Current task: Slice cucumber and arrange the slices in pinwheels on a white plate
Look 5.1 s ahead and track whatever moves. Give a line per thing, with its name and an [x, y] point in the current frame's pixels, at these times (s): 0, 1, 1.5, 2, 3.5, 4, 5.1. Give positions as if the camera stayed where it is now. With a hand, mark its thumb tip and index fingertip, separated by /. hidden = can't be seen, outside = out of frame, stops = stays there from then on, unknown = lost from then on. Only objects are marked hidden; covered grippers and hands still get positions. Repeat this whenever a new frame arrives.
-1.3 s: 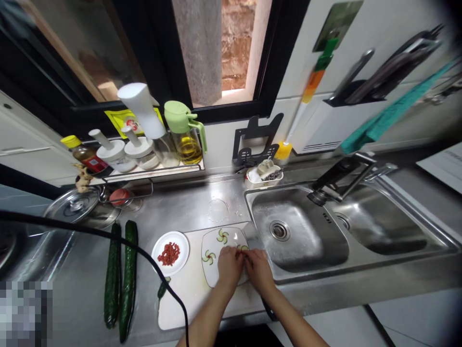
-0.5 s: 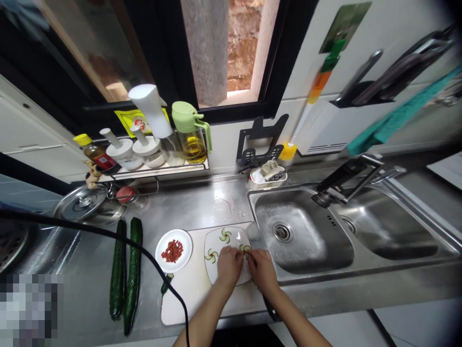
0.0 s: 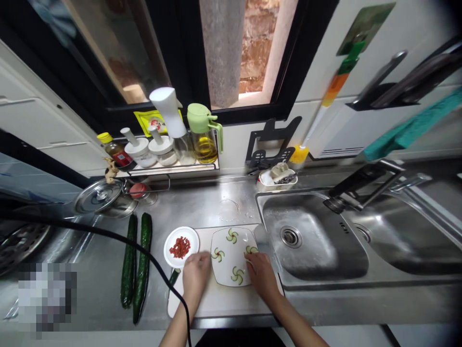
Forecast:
left hand: [205, 256]/[208, 258] [174, 257]/[177, 261] [210, 265]/[214, 268] [235, 275]/[239, 276] [234, 275]/[238, 275] [228, 273]/[233, 273] [220, 271]/[218, 265]
right hand: [250, 262]/[244, 258] [241, 269]/[236, 269] [243, 268]/[238, 267] [246, 274]/[240, 273] [244, 276]/[240, 279] [249, 273]/[245, 275] [259, 259]/[255, 257]

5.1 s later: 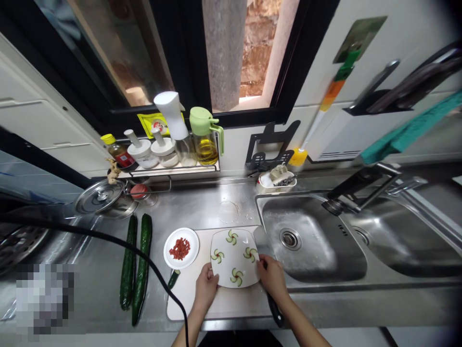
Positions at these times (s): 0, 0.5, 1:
left hand: [220, 272]/[218, 266] [213, 270]/[210, 262] [211, 270]/[208, 263]

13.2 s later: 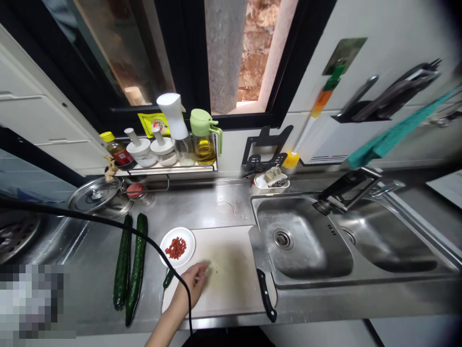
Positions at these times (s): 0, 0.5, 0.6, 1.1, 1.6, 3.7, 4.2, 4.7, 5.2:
plain white square plate: hidden hidden hidden [267, 234] [227, 209] stops
short cucumber end piece: [168, 279] [168, 279] [168, 279] [168, 279] [168, 279] [169, 274] [175, 276] [167, 278] [195, 274]
thin cucumber slice: hidden hidden hidden [288, 250] [228, 224] hidden hidden hidden hidden
thin cucumber slice: hidden hidden hidden [289, 227] [241, 217] hidden hidden hidden hidden
left hand: [207, 272]/[208, 267] [200, 273]/[203, 268] [198, 274]/[201, 269] [192, 278]/[194, 274] [191, 279]/[194, 276] [172, 278]/[172, 275] [179, 273]/[180, 270] [171, 278]/[169, 272] unknown

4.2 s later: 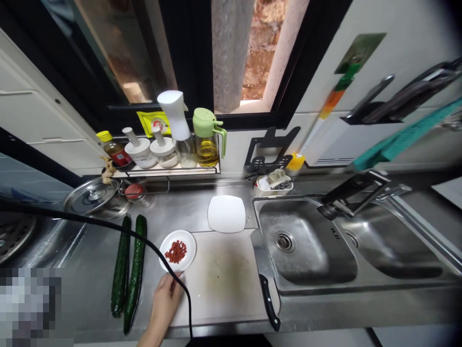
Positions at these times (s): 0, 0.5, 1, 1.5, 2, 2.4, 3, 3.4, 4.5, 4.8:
short cucumber end piece: [174, 282] [166, 284] [195, 281] [224, 277] [225, 277] [226, 277] [167, 225] [167, 221] stops
black-handled kitchen knife: [264, 274] [264, 274] [264, 274] [263, 271] [264, 270] [248, 280] [251, 277] [250, 275] [261, 275] [262, 279]
long whole cucumber: [136, 273] [136, 273] [136, 273] [136, 273] [136, 273] [136, 273] [136, 273] [138, 253] [196, 307] [200, 302]
left hand: [179, 280]/[180, 276] [170, 284]/[168, 277] unknown

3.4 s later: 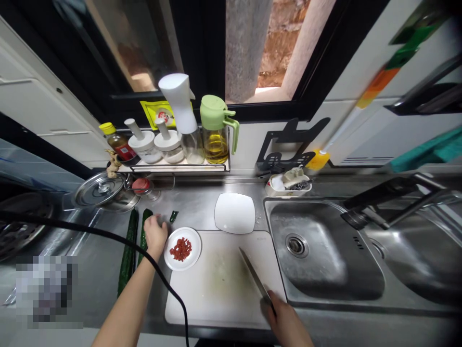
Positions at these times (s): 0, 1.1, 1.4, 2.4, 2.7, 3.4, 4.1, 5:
black-handled kitchen knife: [258, 282] [271, 284] [272, 288] [268, 305] [269, 303] [258, 289] [268, 297] [263, 301]
long whole cucumber: [143, 249] [200, 315] [206, 309] [207, 308] [206, 306] [205, 302] [204, 305] [201, 300]
left hand: [164, 222]/[159, 216] [223, 306]/[231, 281] [226, 302]/[234, 279] [249, 293]/[254, 281] [249, 291]/[255, 280] [247, 290]/[253, 280] [248, 291]/[253, 280] [238, 289]/[245, 280]
right hand: [268, 303]/[262, 289] [281, 300]/[272, 290] [284, 306]/[275, 299] [299, 343]/[272, 314] [302, 342]/[272, 313] [276, 312]/[260, 295] [294, 333]/[273, 307] outside/[265, 320]

